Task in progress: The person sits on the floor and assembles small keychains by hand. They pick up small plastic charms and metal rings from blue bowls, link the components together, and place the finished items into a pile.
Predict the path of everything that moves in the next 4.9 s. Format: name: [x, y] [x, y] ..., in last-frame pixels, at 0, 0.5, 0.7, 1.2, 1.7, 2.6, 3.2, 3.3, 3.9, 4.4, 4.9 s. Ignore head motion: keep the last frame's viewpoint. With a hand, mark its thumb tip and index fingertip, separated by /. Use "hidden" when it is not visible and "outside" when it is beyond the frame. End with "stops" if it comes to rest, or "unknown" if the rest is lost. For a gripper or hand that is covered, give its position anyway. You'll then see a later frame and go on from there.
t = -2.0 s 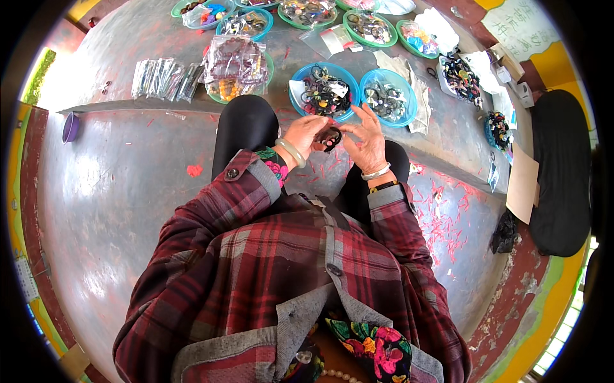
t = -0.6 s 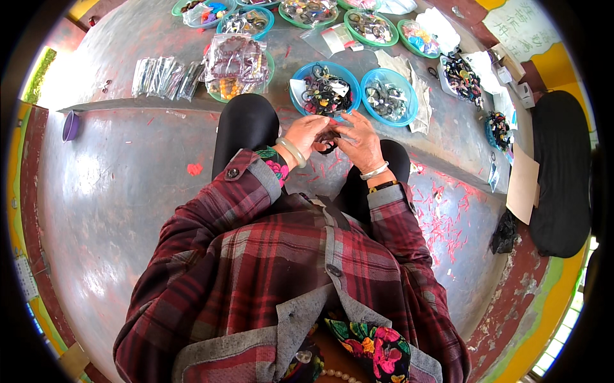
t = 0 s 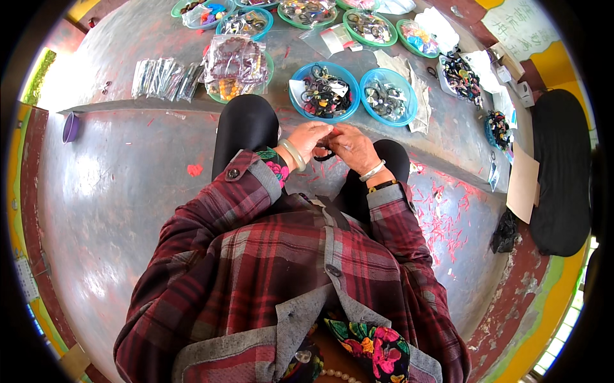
small clear bag of black hair ties: [324, 149] [332, 142] [341, 139] [339, 137] [338, 132] [337, 140] [336, 144] [336, 144] [327, 128] stops
left hand: [330, 125]/[335, 130] [328, 116]/[332, 122] [337, 128]/[336, 130] [338, 152]/[338, 145] [339, 143]/[339, 139] [330, 122]/[334, 125] [331, 125]/[334, 126] [331, 125]/[334, 126] [314, 110]/[318, 110] [311, 108]/[317, 107] [318, 110]/[324, 110]
right hand: [334, 147]/[331, 142] [342, 135]/[342, 132] [349, 129]/[349, 127] [346, 129]/[349, 118] [345, 131]/[343, 125] [349, 127]/[347, 126] [346, 127]/[345, 128] [346, 127]/[345, 129] [335, 136]/[337, 142] [336, 139]/[339, 145] [347, 127]/[344, 126]

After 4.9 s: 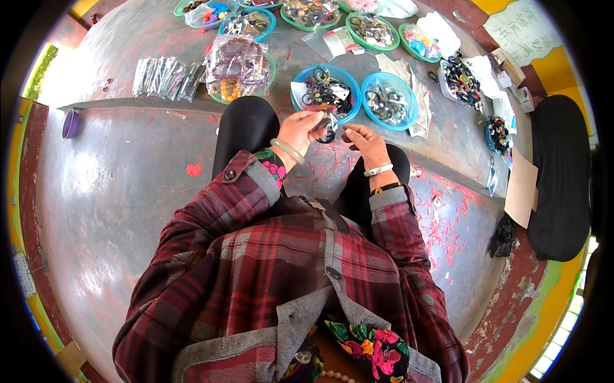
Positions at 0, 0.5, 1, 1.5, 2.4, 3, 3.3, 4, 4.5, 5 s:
small clear bag of black hair ties: [326, 128] [333, 141] stops
left hand: [319, 113]/[325, 113] [327, 121]/[332, 123] [332, 127]/[338, 128] [327, 124]/[332, 125] [333, 136]/[341, 133] [329, 141]/[332, 141] [328, 144]/[333, 140] [330, 144]/[332, 145] [332, 138]/[336, 139] [333, 137]/[336, 135]
right hand: [348, 131]/[345, 130] [346, 132]/[346, 132] [345, 131]/[345, 131] [351, 127]/[346, 131] [342, 136]/[342, 132] [340, 141]/[341, 139] [339, 143]/[341, 141] [339, 143]/[341, 141] [348, 132]/[346, 131] [343, 138]/[342, 134]

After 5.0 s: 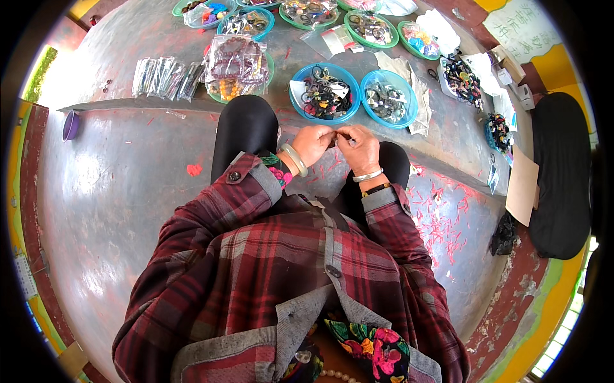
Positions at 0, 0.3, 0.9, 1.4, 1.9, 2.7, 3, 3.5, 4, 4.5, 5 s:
thin red adhesive backing strip: hidden hidden hidden hidden hidden [344, 131] [387, 132] hidden hidden hidden hidden
left hand: [332, 135]/[335, 134] [331, 138]/[332, 138] [332, 137]/[333, 137] [330, 140]/[330, 139] [331, 137]/[333, 140] [327, 124]/[334, 126] [322, 120]/[328, 122] [323, 126]/[331, 129] [325, 129]/[331, 132] [327, 130]/[333, 133] [333, 131]/[338, 135]
right hand: [342, 137]/[341, 132] [337, 138]/[339, 135] [339, 138]/[340, 135] [338, 138]/[339, 136] [339, 138]/[340, 135] [355, 128]/[354, 130] [405, 135]/[405, 135] [423, 220]/[423, 217] [421, 233]/[424, 230] [421, 240]/[422, 238] [427, 256]/[428, 251]

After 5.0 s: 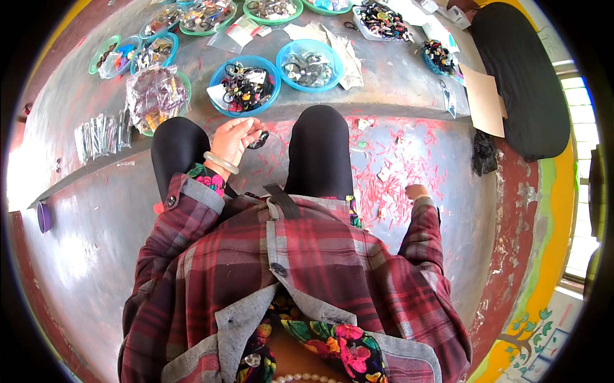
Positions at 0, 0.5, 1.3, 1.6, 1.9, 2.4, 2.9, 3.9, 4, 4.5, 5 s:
small clear bag of black hair ties: [257, 140] [262, 135] [260, 125] [259, 133] [259, 134] [260, 137] [261, 136] [259, 135] [260, 135] [260, 133] [260, 130]
left hand: [250, 120]/[258, 121] [241, 117]/[252, 115] [236, 110]/[246, 106] [248, 116]/[251, 113] [247, 116]/[251, 115] [246, 117]/[253, 117] [244, 114]/[255, 114] [251, 118]/[256, 117] [251, 119]/[257, 117] [248, 115]/[253, 116] [246, 114]/[253, 115]
right hand: [408, 198]/[407, 193] [339, 122]/[336, 112] [264, 109]/[261, 106] [265, 111]/[263, 112] [265, 113]/[264, 112] [267, 116]/[263, 111] [268, 117]/[264, 114] [261, 118]/[259, 115] [261, 118]/[260, 115] [265, 113]/[265, 115] [265, 111]/[265, 114]

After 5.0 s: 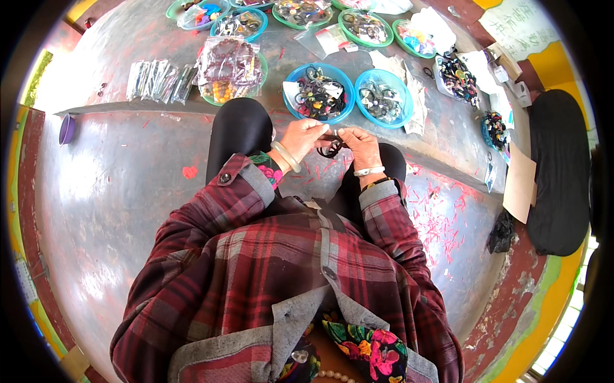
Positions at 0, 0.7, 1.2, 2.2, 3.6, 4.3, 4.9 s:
small clear bag of black hair ties: [330, 146] [311, 96] [312, 103] [335, 130] [329, 138] [349, 136] [335, 141]
left hand: [324, 125]/[329, 128] [333, 157]/[366, 147] [349, 160]/[365, 152] [326, 108]/[328, 112] [326, 118]/[329, 119] [333, 144]/[342, 132] [334, 128]/[335, 129]
right hand: [342, 130]/[340, 133] [349, 89]/[343, 86] [328, 94]/[325, 95] [355, 117]/[354, 119] [344, 122]/[344, 126] [363, 116]/[362, 118] [345, 121]/[344, 125]

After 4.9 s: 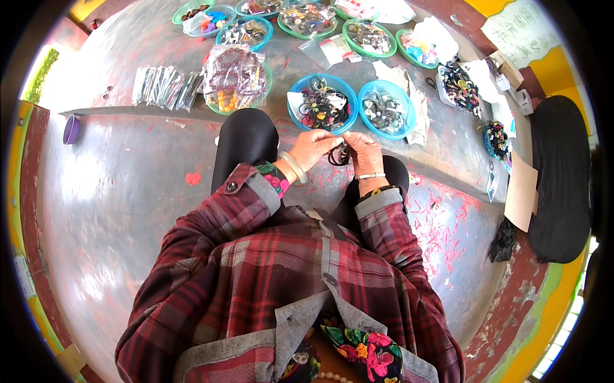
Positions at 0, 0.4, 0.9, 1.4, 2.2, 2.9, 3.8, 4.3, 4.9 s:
small clear bag of black hair ties: [339, 153] [336, 153] [366, 138] hidden hidden hidden hidden hidden hidden
left hand: [337, 140]/[339, 141] [331, 137]/[331, 139] [317, 123]/[323, 129] [349, 150]/[356, 154] [357, 182]/[375, 165] [355, 150]/[364, 146] [353, 114]/[345, 121] [316, 89]/[348, 104] [351, 154]/[348, 155]
right hand: [349, 134]/[348, 137] [345, 134]/[343, 135] [368, 121]/[365, 124] [363, 113]/[358, 107] [344, 90]/[331, 87] [370, 100]/[362, 91] [298, 178]/[280, 153] [301, 175]/[286, 160] [359, 127]/[354, 121]

